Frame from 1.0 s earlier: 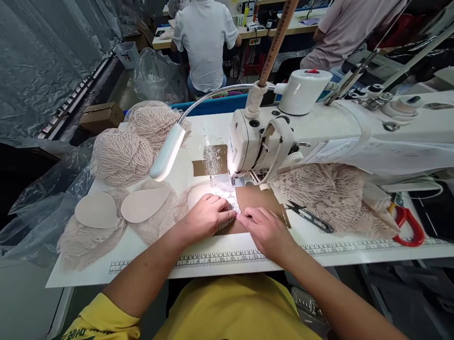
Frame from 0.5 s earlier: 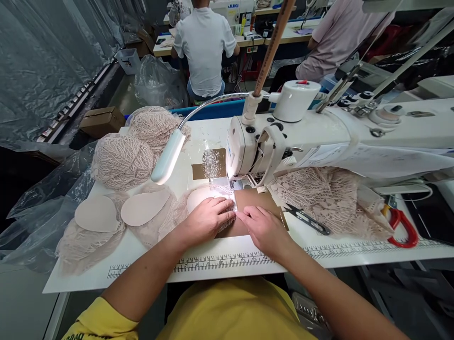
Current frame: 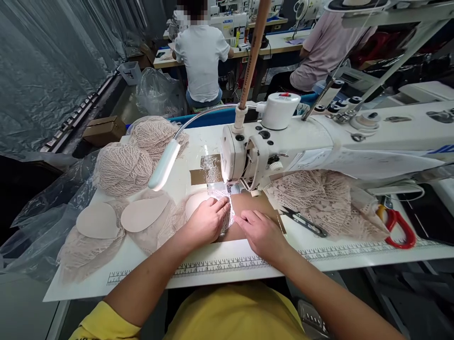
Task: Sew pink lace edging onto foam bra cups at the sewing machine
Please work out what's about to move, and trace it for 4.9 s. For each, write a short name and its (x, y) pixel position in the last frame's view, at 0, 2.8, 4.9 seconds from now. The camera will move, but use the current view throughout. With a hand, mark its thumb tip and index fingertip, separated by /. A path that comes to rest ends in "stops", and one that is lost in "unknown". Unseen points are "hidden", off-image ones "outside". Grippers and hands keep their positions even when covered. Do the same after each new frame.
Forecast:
left hand: (223, 216)/(231, 205) outside/(295, 330) (312, 192)/(307, 174)
right hand: (247, 225)/(235, 221) (239, 208)/(230, 204) (228, 214)/(229, 204)

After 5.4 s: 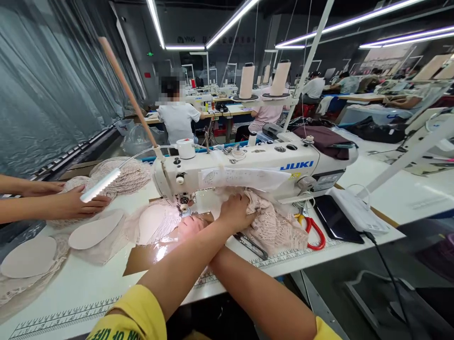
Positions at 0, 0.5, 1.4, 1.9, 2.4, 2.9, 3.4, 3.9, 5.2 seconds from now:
foam bra cup with pink lace: (153, 224) (150, 223) (152, 213) (153, 220) (158, 214) (156, 212) (153, 212) (158, 244) (158, 242)
left hand: (254, 215)/(246, 203) (182, 250)/(185, 251) (168, 231)/(165, 229) (166, 226)/(175, 223) (168, 229)/(179, 221) (169, 223)/(180, 216) (168, 219)/(174, 211) (166, 230)/(162, 231) (171, 231)/(179, 222)

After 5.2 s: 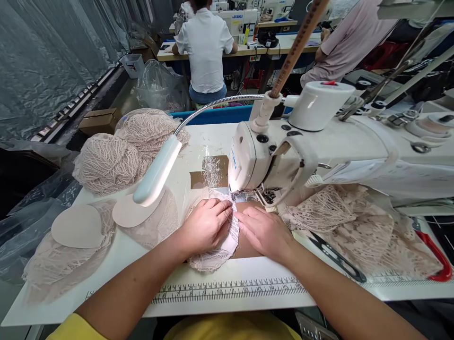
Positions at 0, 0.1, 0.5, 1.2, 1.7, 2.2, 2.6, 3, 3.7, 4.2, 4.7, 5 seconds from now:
foam bra cup with pink lace: (213, 231) (213, 231) (212, 224) (208, 204) (207, 199) (204, 197) stops
left hand: (230, 222)/(235, 210) (230, 223)/(236, 209) (226, 218)/(235, 206) (229, 211)/(235, 205) (228, 211)/(234, 201) (229, 224)/(233, 213) (228, 219)/(236, 211) (230, 222)/(235, 213) (223, 221)/(225, 220) (225, 223)/(225, 221) (228, 228)/(231, 222) (229, 219)/(234, 211)
right hand: (241, 221)/(236, 219) (242, 220)/(236, 218) (242, 216)/(235, 213) (242, 215)/(233, 208) (244, 214)/(232, 205) (245, 214)/(233, 204) (245, 214)/(232, 207) (246, 216)/(233, 208) (241, 215)/(233, 204) (237, 226)/(229, 225) (245, 219)/(233, 216) (246, 218)/(234, 215)

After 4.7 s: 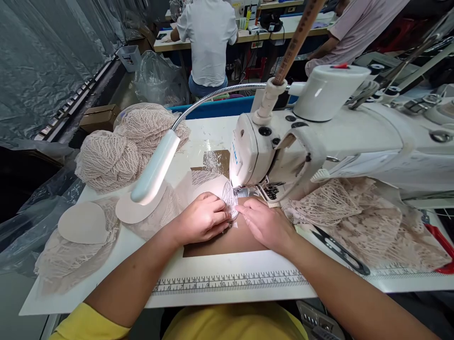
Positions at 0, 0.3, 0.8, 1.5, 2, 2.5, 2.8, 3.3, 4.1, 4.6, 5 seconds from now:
foam bra cup with pink lace: (206, 192) (204, 192) (204, 190) (204, 185) (196, 180) (180, 182) stops
foam bra cup with pink lace: (143, 211) (143, 211) (143, 211) (143, 211) (143, 211) (129, 206) (126, 205) (51, 241) (230, 258) (225, 250) (231, 249)
left hand: (230, 223)/(234, 217) (231, 215)/(236, 206) (230, 218)/(236, 209) (223, 199)/(230, 190) (210, 186)/(215, 177) (156, 209)/(154, 200) (130, 202)/(138, 194) (29, 257)/(41, 232) (225, 216)/(223, 216) (220, 211)/(217, 209) (229, 218)/(230, 215)
right hand: (247, 214)/(235, 211) (248, 213)/(236, 210) (249, 209)/(235, 202) (248, 210)/(233, 201) (245, 210)/(234, 202) (245, 211)/(233, 205) (247, 212)/(233, 205) (247, 212)/(234, 206) (245, 222)/(237, 223) (240, 231)/(234, 229) (242, 224)/(242, 227)

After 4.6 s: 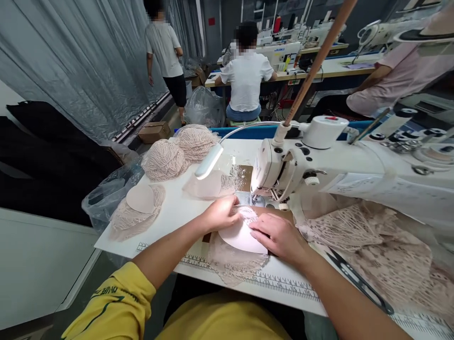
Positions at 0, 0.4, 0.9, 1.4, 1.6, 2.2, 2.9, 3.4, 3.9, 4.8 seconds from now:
foam bra cup with pink lace: (238, 242) (243, 242) (241, 236) (236, 228) (235, 221) (235, 221) (232, 217) (232, 214) (233, 208) (234, 199)
left hand: (238, 211)/(236, 208) (246, 216)/(247, 215) (249, 220)/(253, 207) (246, 214)/(255, 204) (244, 211)/(252, 206) (249, 218)/(253, 215) (246, 212)/(253, 210) (245, 212)/(254, 207) (245, 209)/(255, 206) (235, 200)/(227, 206)
right hand: (253, 229)/(249, 229) (256, 226)/(256, 230) (257, 220)/(253, 212) (260, 215)/(255, 208) (268, 212)/(257, 207) (265, 217)/(254, 215) (265, 216)/(253, 210) (262, 214)/(252, 206) (263, 213)/(252, 205) (259, 219)/(248, 218)

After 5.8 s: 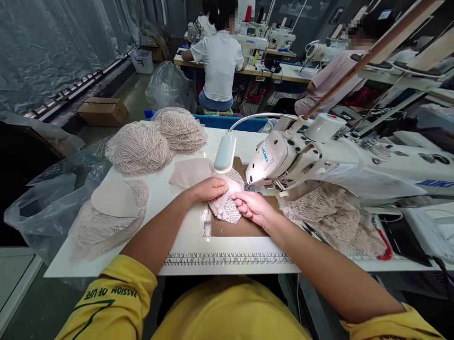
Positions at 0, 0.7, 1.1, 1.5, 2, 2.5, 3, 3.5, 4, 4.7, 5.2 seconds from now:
left hand: (232, 192)/(221, 196) (227, 208)/(231, 201) (224, 234)/(235, 220) (247, 205)/(249, 199) (247, 207)/(249, 197) (246, 206)/(249, 197) (246, 204)/(249, 195) (242, 206)/(246, 203) stops

